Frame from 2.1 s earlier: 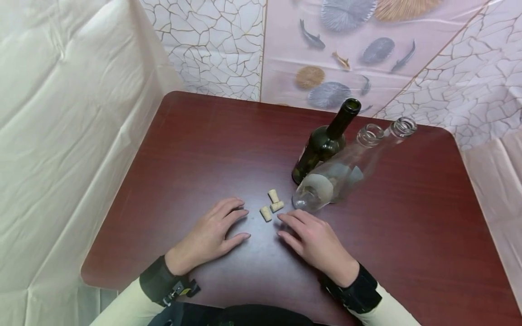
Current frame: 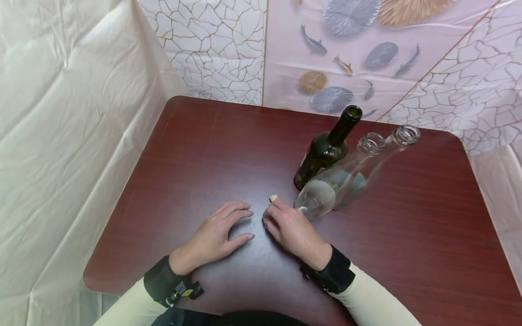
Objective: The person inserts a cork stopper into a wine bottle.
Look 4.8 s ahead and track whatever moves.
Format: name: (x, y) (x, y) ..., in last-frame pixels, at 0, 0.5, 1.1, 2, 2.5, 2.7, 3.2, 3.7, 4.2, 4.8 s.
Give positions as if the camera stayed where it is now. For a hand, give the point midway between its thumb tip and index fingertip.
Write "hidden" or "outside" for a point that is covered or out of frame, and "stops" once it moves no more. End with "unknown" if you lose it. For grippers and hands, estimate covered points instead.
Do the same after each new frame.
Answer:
right hand: (269, 218) (271, 222) (272, 228) (276, 224) (281, 223) (284, 224) (283, 218) (277, 216) (278, 218) (280, 219)

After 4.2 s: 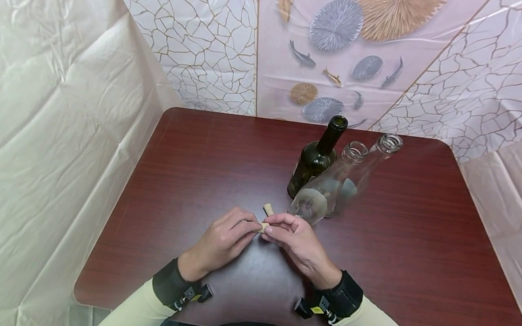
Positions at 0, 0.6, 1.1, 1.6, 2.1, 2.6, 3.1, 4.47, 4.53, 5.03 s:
tan cork stopper: (263, 228) (265, 229) (274, 235) (283, 239) (284, 240) (285, 241) (314, 234) (383, 159) (383, 159) (382, 144)
left hand: (265, 229) (268, 230) (277, 212) (310, 183) (343, 168) (352, 172) stops
right hand: (270, 225) (273, 226) (284, 232) (293, 236) (293, 238) (295, 239) (326, 230) (394, 156) (395, 155) (394, 139)

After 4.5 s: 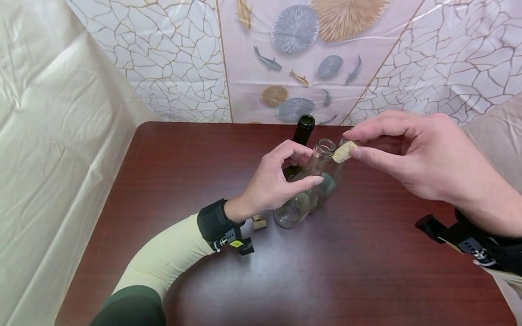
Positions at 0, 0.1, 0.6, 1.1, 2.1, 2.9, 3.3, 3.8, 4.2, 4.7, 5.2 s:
tan cork stopper: (344, 152) (344, 152) (341, 138) (335, 140) (324, 144) (330, 141) (327, 144) (329, 146) (330, 145) (328, 144) (311, 136)
left hand: (321, 169) (321, 169) (322, 170) (321, 170) (320, 170) (320, 172) (320, 172) (321, 172) (321, 172) (320, 172) (310, 172)
right hand: (353, 148) (354, 147) (350, 133) unknown

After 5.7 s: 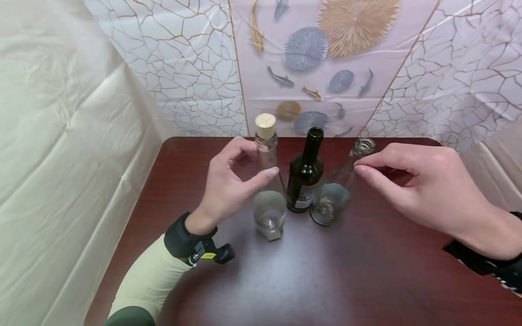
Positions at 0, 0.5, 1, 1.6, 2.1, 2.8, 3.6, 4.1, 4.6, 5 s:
tan cork stopper: (265, 125) (198, 119) (186, 121) (191, 120) stops
tan cork stopper: (274, 236) (274, 236) (274, 236) (274, 236) (274, 236) (274, 236) (274, 236) (267, 233) stops
clear glass bottle: (268, 189) (221, 181) (212, 176) stops
left hand: (273, 164) (220, 154) (207, 150) (212, 152) (202, 187) (218, 218) (218, 218) (219, 220) (219, 220) (227, 221)
right hand: (362, 171) (350, 188) (345, 199) (332, 198) (323, 212) (327, 219) (292, 225) (269, 232) stops

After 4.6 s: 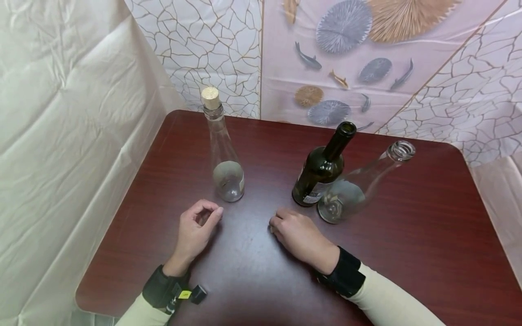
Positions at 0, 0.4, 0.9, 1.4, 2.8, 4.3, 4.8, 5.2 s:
tan cork stopper: (272, 227) (273, 226) (284, 218) (288, 221) (288, 228) (302, 234) stops
left hand: (227, 210) (235, 213) (283, 225) (290, 225) (289, 227) (336, 142) (345, 145) (343, 148)
right hand: (277, 228) (276, 225) (292, 220) (298, 223) (295, 230) (311, 234) stops

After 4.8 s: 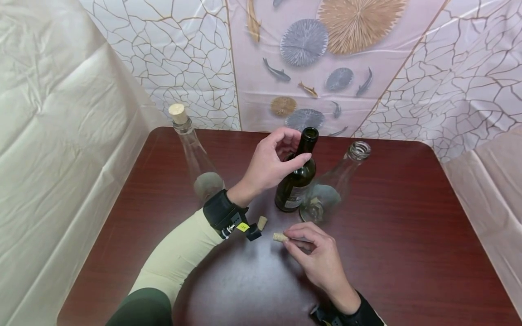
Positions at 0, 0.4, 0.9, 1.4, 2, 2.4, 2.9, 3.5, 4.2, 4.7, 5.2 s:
tan cork stopper: (280, 237) (282, 236) (286, 240) (290, 245) (305, 235) (309, 214) (311, 197) (315, 177) (297, 167) (294, 170) (292, 171)
dark green wine bottle: (296, 175) (295, 176) (292, 188) (287, 204) (284, 208) stops
left hand: (310, 148) (309, 151) (306, 162) (301, 181) (299, 187) stops
right hand: (288, 238) (291, 236) (295, 239) (299, 245) (313, 232) (319, 211) (322, 194) (321, 175) (303, 163) (299, 168) (296, 169)

